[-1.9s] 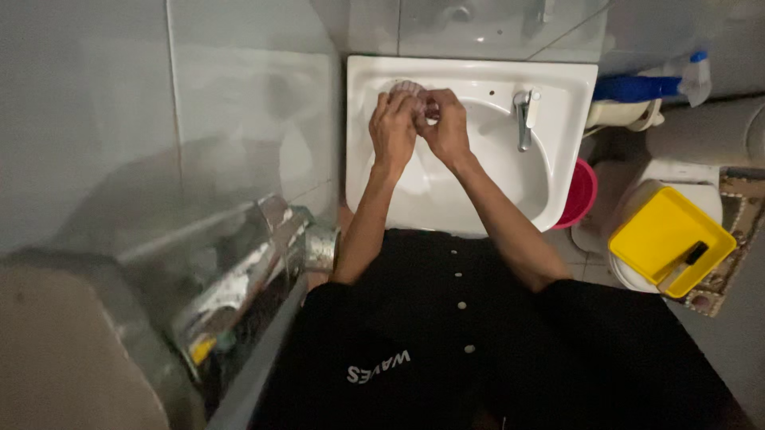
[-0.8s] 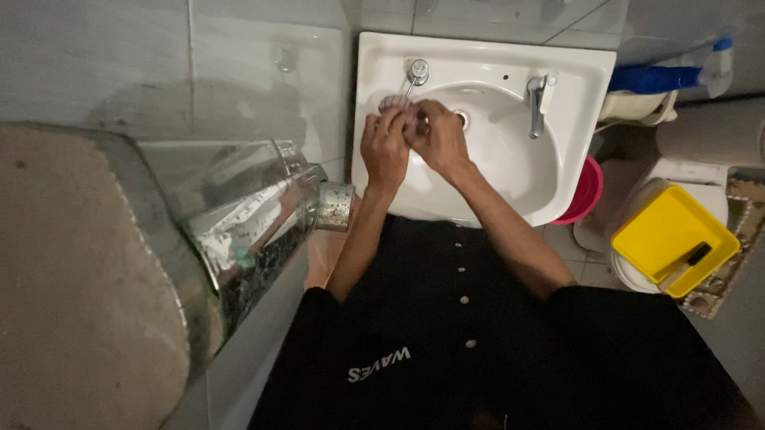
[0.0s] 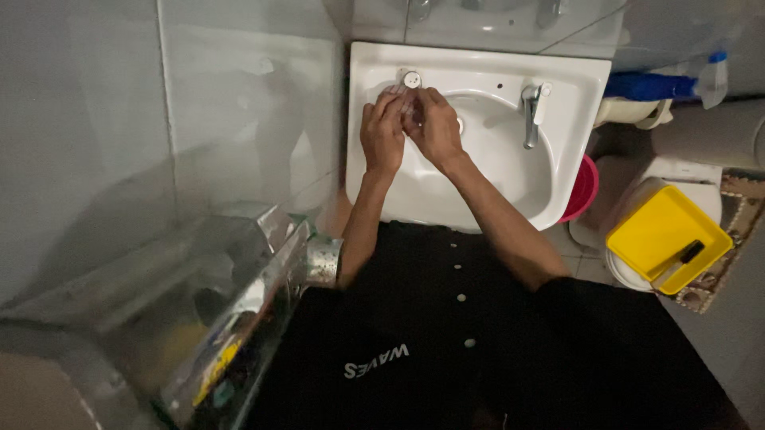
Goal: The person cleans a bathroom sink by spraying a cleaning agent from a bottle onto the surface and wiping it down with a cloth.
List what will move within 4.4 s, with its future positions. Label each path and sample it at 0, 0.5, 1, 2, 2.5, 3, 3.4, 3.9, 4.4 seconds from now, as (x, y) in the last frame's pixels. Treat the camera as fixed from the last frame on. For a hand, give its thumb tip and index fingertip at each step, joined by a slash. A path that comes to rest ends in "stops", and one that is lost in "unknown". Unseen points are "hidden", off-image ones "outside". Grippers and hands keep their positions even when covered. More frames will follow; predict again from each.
pink checked cloth: (406, 104) (389, 129) (399, 87) (388, 133) (413, 93) (405, 99) (381, 138) (390, 96) (384, 117)
left hand: (396, 113)/(402, 94) (385, 142)/(390, 130) (393, 100)/(397, 86) (381, 145)/(383, 135) (414, 99)/(416, 83) (401, 113)/(406, 99) (380, 149)/(384, 133) (385, 103)/(388, 88) (382, 112)/(386, 102)
right hand: (407, 116)/(410, 99) (396, 144)/(398, 128) (405, 104)/(407, 85) (391, 148)/(391, 129) (416, 101)/(421, 89) (403, 114)/(413, 95) (385, 149)/(388, 132) (398, 106)/(397, 88) (391, 116)/(392, 104)

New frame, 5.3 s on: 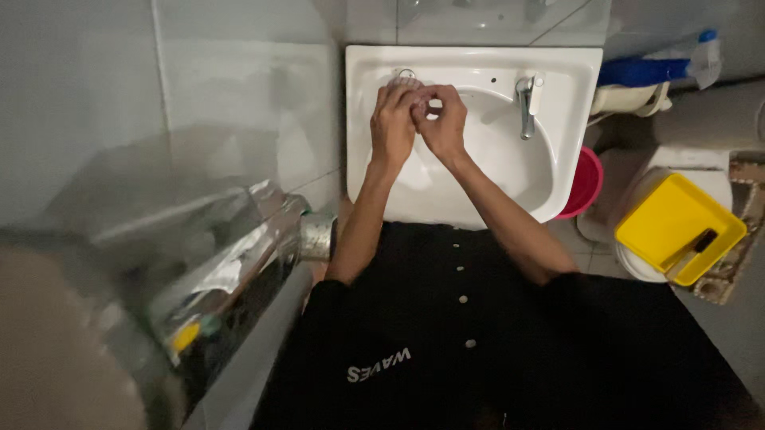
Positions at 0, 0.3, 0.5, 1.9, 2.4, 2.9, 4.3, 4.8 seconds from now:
pink checked cloth: (415, 97) (404, 109) (396, 112) (546, 166) (571, 128) (567, 134) (573, 128) (573, 128)
blue spray bottle: (657, 72) (657, 72) (657, 72) (657, 72) (657, 72) (657, 72) (694, 90) outside
left hand: (416, 106)/(419, 89) (402, 109)/(407, 89) (394, 106)/(398, 88) (611, 176)/(625, 167) (655, 138)/(667, 125) (648, 142)/(664, 126) (633, 146)/(645, 123) (623, 148)/(644, 127)
right hand: (416, 105)/(422, 93) (407, 109)/(415, 97) (402, 109)/(411, 91) (621, 183)/(635, 170) (674, 146)/(686, 129) (668, 143)/(678, 126) (758, 94)/outside outside

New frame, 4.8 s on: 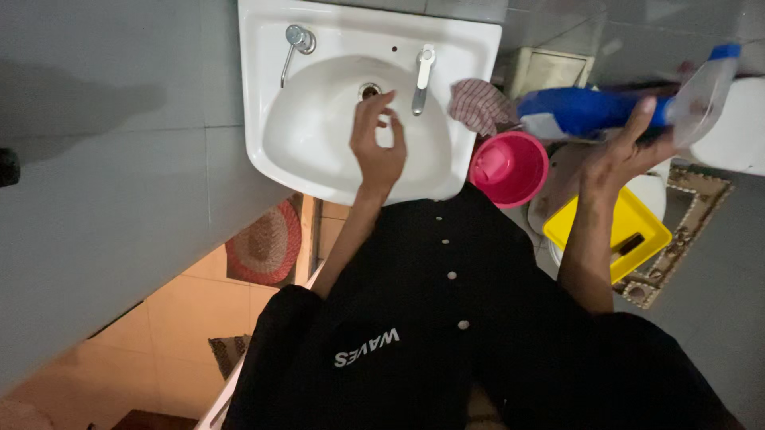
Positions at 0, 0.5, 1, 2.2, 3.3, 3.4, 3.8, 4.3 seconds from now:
blue spray bottle: (622, 112) (424, 152) (337, 155) (371, 179) (365, 176) (365, 174) (364, 167) (362, 168)
left hand: (394, 115)/(395, 91) (393, 191)/(377, 118) (317, 185)/(298, 128) (361, 165)/(349, 135) (351, 159)/(344, 139) (348, 154)/(343, 134) stops
right hand: (649, 107)/(689, 97) (395, 144)/(426, 118) (279, 154)/(296, 138) (344, 135)/(367, 143) (332, 134)/(357, 139) (332, 130)/(358, 136) (327, 121)/(353, 130) (322, 124)/(349, 137)

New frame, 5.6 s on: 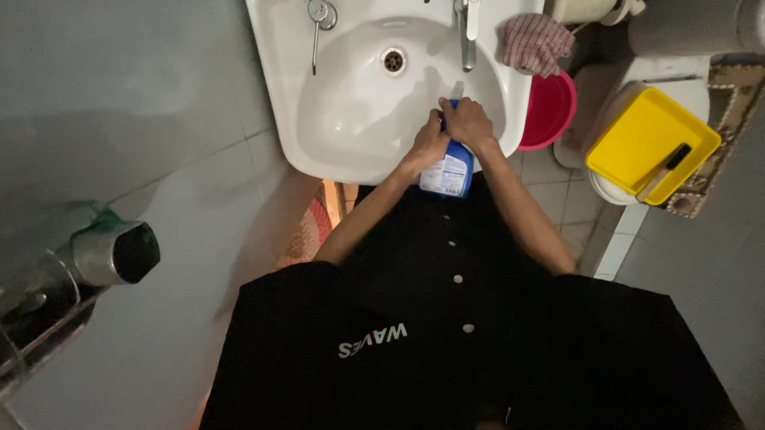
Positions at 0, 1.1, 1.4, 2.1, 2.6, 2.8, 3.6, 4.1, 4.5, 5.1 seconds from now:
blue spray bottle: (449, 149) (481, 93) (488, 78) (475, 46) (476, 39) (477, 50) (484, 57) (482, 53) (478, 51) (472, 51)
left hand: (454, 125)/(444, 115) (479, 85)/(438, 69) (483, 66)/(444, 62) (473, 40)/(426, 35) (468, 31)/(429, 26) (470, 42)/(429, 36) (477, 54)/(430, 58) (474, 46)/(434, 41) (471, 49)/(429, 40) (465, 43)/(428, 39)
right hand: (440, 99)/(457, 115) (434, 71)/(460, 63) (434, 63)/(458, 45) (428, 34)/(439, 17) (426, 26)/(449, 14) (427, 35)/(445, 16) (430, 53)/(443, 32) (430, 43)/(443, 21) (424, 41)/(439, 13) (423, 42)/(442, 21)

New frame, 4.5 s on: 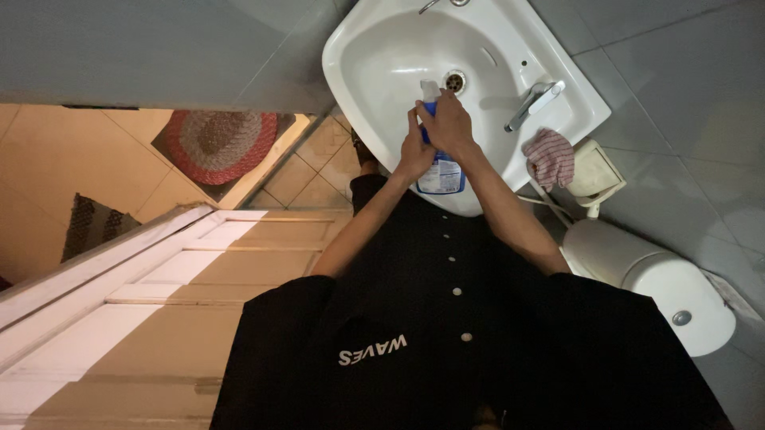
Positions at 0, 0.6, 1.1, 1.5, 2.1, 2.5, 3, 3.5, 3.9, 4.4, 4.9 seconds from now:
blue spray bottle: (439, 147) (436, 142) (438, 142) (435, 132) (431, 130) (433, 130) (432, 129) (420, 132) (419, 137) (405, 137) (400, 138)
left hand: (436, 141)/(419, 105) (436, 133)/(419, 103) (441, 132)/(420, 100) (431, 126)/(414, 89) (429, 124)/(410, 93) (419, 124)/(409, 102) (408, 110)/(420, 111) (425, 87)/(420, 104) (426, 91)/(414, 97) (421, 100)/(410, 99) (425, 100)/(411, 107)
right hand: (416, 103)/(440, 96) (414, 102)/(436, 103) (416, 99)/(437, 95) (413, 89)/(434, 81) (405, 97)/(418, 89) (415, 89)/(432, 87) (413, 98)/(428, 97) (406, 111)/(420, 90) (403, 127)/(426, 101) (398, 108)/(414, 100) (399, 104)/(412, 101)

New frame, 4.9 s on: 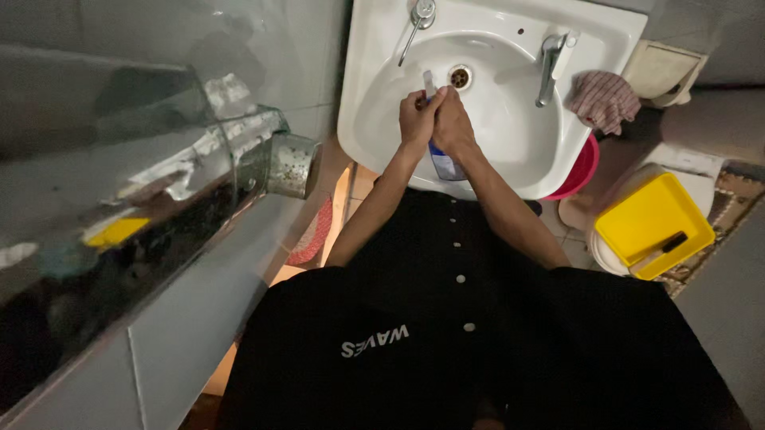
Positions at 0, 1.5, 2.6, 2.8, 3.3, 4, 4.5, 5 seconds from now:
blue spray bottle: (442, 134) (463, 178) (473, 164) (493, 141) (517, 138) (505, 162) (512, 158) (474, 168)
left hand: (444, 90)/(437, 103) (484, 135)/(463, 130) (468, 125)/(466, 129) (477, 120)/(479, 124) (504, 113)/(509, 120) (506, 129)/(511, 134) (534, 150)/(517, 133) (487, 126)/(468, 129)
right hand: (425, 108)/(434, 98) (457, 138)/(469, 139) (479, 121)/(487, 130) (503, 107)/(505, 105) (521, 120)/(531, 117) (524, 130)/(523, 132) (520, 126)/(526, 132) (472, 123)/(481, 134)

